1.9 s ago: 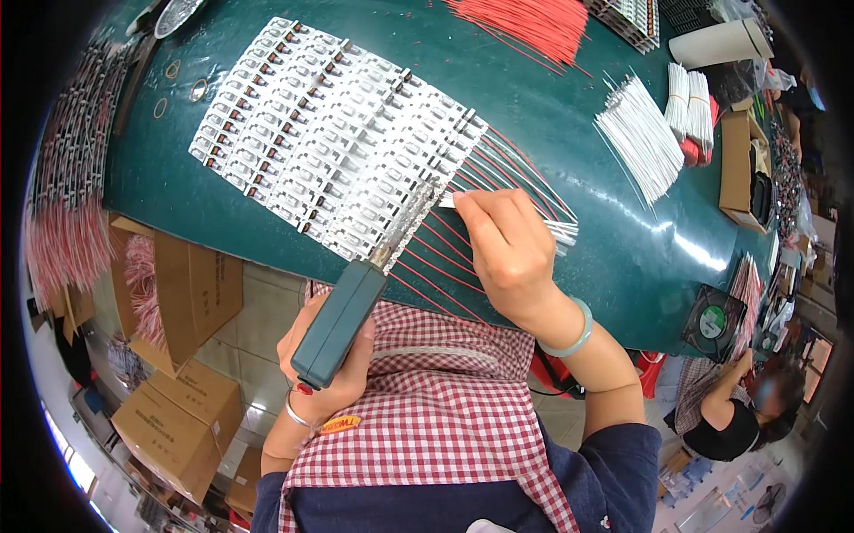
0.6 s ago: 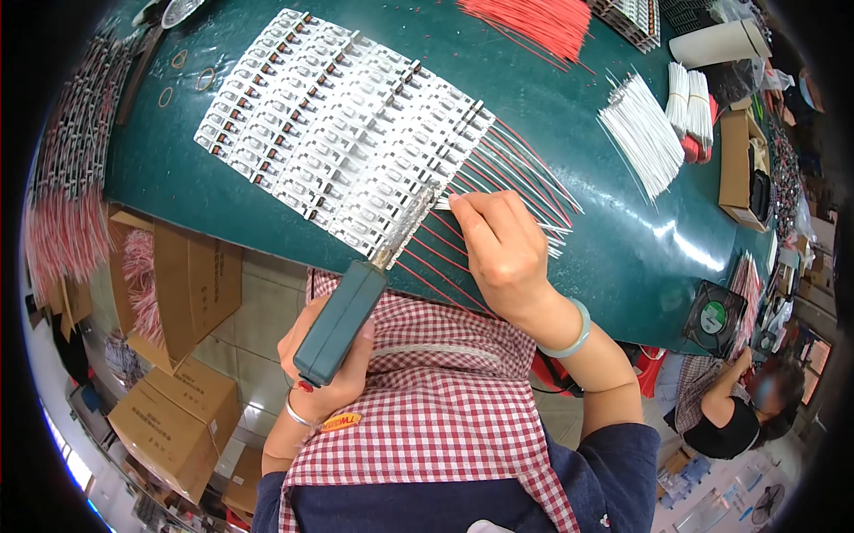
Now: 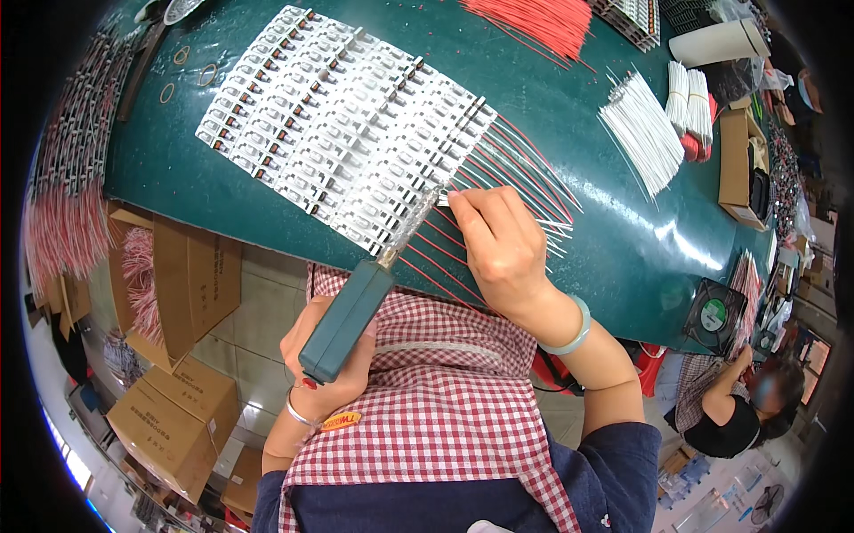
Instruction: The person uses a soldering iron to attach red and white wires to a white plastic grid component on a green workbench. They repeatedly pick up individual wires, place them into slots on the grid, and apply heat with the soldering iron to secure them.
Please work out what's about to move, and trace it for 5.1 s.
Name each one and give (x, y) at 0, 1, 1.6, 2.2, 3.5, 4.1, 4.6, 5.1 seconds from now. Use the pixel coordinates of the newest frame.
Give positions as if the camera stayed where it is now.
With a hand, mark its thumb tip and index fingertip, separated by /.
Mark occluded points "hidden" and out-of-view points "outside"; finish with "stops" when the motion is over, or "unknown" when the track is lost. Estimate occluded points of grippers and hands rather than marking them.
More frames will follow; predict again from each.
dark green soldering gun: (354, 309) (343, 314) (339, 316) (344, 315) (342, 323) (332, 332) (340, 333) (328, 343)
small bunch of white wires: (548, 237) (547, 236) (542, 245) (540, 251) (532, 254) (528, 262) (527, 273) (525, 275)
left hand: (365, 325)/(359, 310) (361, 330)/(349, 308) (356, 334)/(347, 314) (359, 332)/(348, 317) (354, 340)/(346, 327) (348, 347)/(339, 331) (351, 348)/(344, 333) (345, 352)/(336, 338)
right hand: (464, 223)/(459, 194) (463, 223)/(458, 195) (460, 226)/(451, 207) (458, 227)/(449, 206) (449, 237)/(440, 217) (448, 244)/(440, 227) stops

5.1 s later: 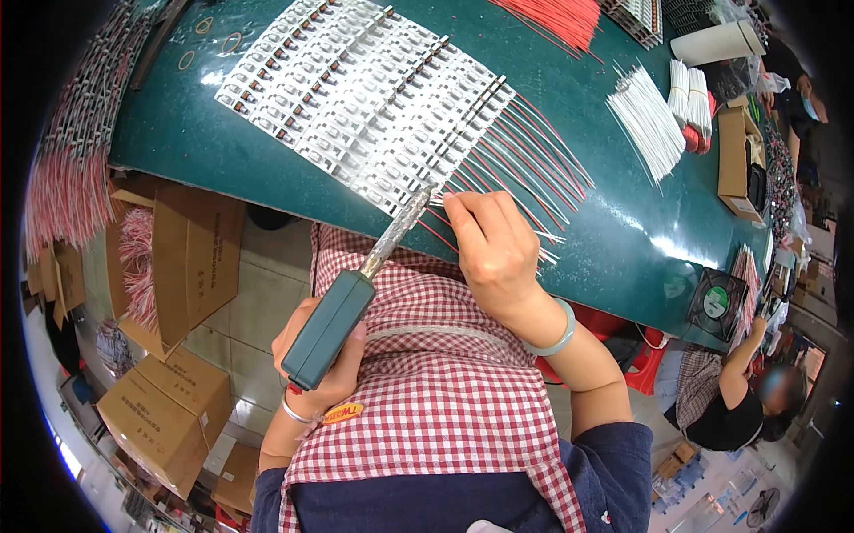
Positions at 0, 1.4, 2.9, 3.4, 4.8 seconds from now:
dark green soldering gun: (336, 317) (331, 325) (329, 331) (330, 335) (292, 315)
small bunch of white wires: (542, 247) (534, 255) (524, 261) (521, 271) (494, 278)
left hand: (354, 328)/(346, 312) (350, 336)/(338, 319) (345, 342)/(335, 326) (345, 345)/(335, 330) (320, 328)/(298, 300)
right hand: (461, 218)/(454, 196) (454, 228)/(445, 207) (443, 242)/(438, 216) (439, 253)/(433, 228) (405, 220)/(392, 193)

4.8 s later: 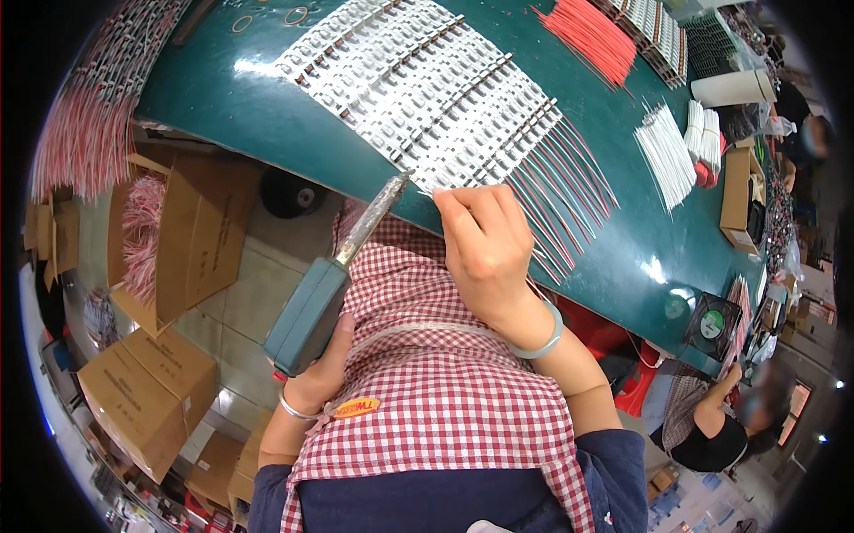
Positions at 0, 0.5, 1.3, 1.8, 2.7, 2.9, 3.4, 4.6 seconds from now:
dark green soldering gun: (316, 304) (322, 302) (313, 308) (327, 295) (312, 297) (295, 291) (297, 267) (303, 268)
small bunch of white wires: (531, 284) (517, 252) (516, 252) hidden hidden hidden hidden hidden
left hand: (343, 320)/(325, 289) (343, 318)/(332, 303) (336, 322)/(327, 305) (345, 313)/(335, 294) (340, 305)/(329, 288) (326, 302)/(309, 273) (328, 284)/(313, 254) (338, 288)/(317, 255)
right hand: (450, 221)/(444, 192) (432, 201)/(424, 184) (432, 200)/(427, 185) (443, 196)/(439, 176) (445, 194)/(438, 174) (502, 171)/(502, 159) (646, 153)/(648, 147) (633, 138)/(630, 137)

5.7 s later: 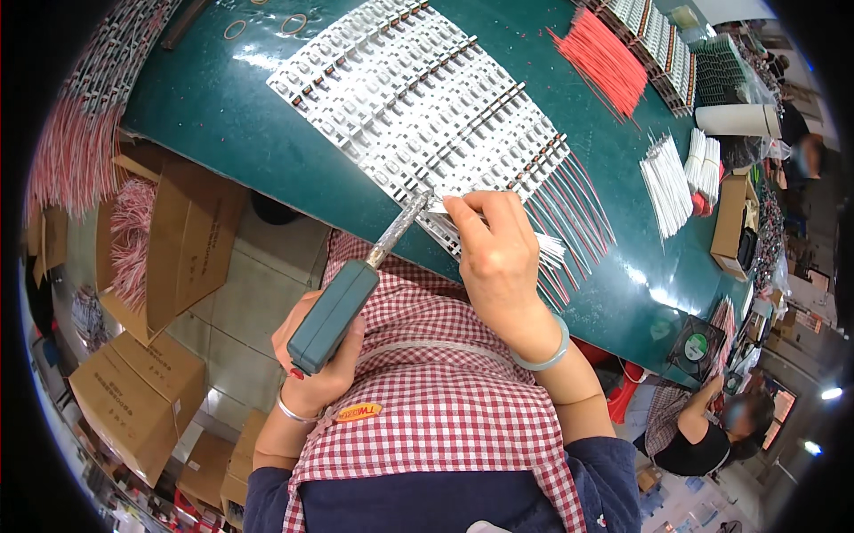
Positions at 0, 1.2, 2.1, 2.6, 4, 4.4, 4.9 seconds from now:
dark green soldering gun: (342, 304) (338, 304) (332, 308) (342, 298) (336, 304) (337, 297) (356, 283)
small bunch of white wires: (543, 245) (549, 241) (549, 239) (555, 232) (555, 238) (570, 236) (564, 229)
left hand: (356, 324)/(346, 306) (353, 321)/(347, 301) (350, 319)/(346, 296) (356, 312)/(352, 290) (355, 309)/(352, 291) (356, 310)/(350, 288) (367, 298)/(366, 278)
right hand: (466, 229)/(456, 198) (471, 220)/(463, 190) (469, 220)/(463, 192) (477, 217)/(472, 182) (475, 216)/(471, 185) (488, 218)/(485, 183) (488, 209)/(484, 176)

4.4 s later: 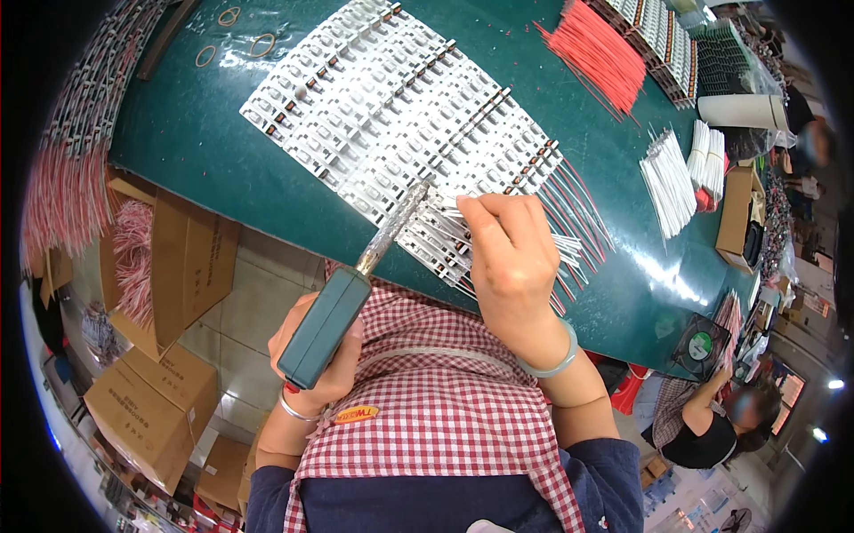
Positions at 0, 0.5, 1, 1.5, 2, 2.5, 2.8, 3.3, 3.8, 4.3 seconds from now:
dark green soldering gun: (332, 316) (348, 303) (339, 311) (343, 302) (357, 292) (337, 300) (346, 292) (364, 283) (347, 293) (342, 294)
small bunch of white wires: (560, 249) (555, 239) (555, 239) (570, 232) (564, 228) (564, 230) (577, 226) stops
left hand: (351, 326)/(344, 306) (360, 316)/(357, 299) (356, 318)/(352, 302) (359, 314)/(351, 292) (367, 310)/(360, 290) (358, 315)/(351, 291) (362, 310)/(355, 286) (373, 299)/(369, 280) (363, 309)/(357, 291) (362, 306)/(358, 287)
right hand: (475, 232)/(470, 199) (476, 221)/(469, 189) (474, 221)/(468, 188) (487, 214)/(483, 180) (481, 216)/(477, 181) (481, 217)/(477, 182) (492, 211)/(491, 175) (488, 207)/(487, 173) unknown

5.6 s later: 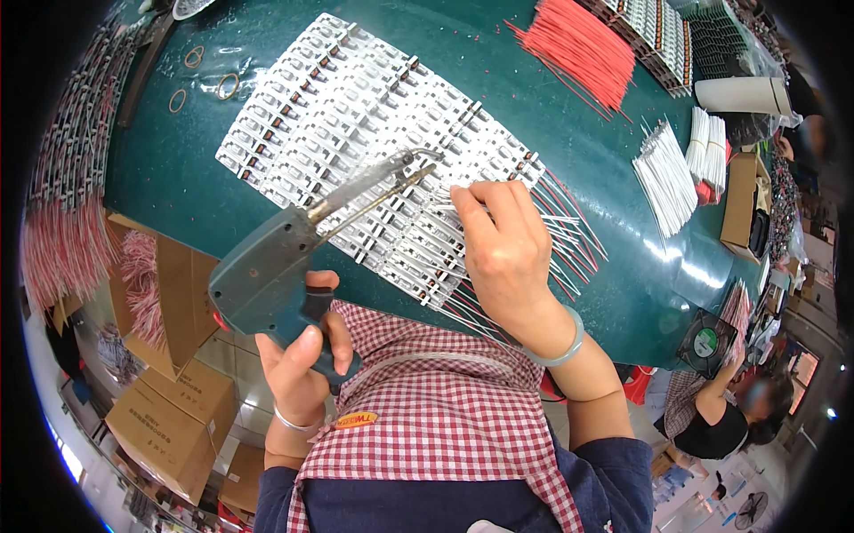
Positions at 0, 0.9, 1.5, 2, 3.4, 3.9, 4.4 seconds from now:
dark green soldering gun: (278, 266) (355, 293) (333, 301) (348, 290) (356, 279) (367, 274) (333, 276)
small bunch of white wires: (555, 232) (562, 225) (562, 225) (570, 217) (574, 209) (572, 207) (589, 207)
left hand: (308, 327)/(308, 270) (380, 322)/(369, 306) (367, 337)/(355, 299) (378, 322)/(369, 303) (385, 312)/(377, 293) (386, 308)/(381, 287) (372, 313)/(361, 296)
right hand: (468, 221)/(465, 188) (479, 211)/(475, 176) (478, 212)/(473, 178) (485, 205)/(481, 172) (492, 192)/(487, 162) (483, 189)/(485, 164) (500, 193)/(499, 155)

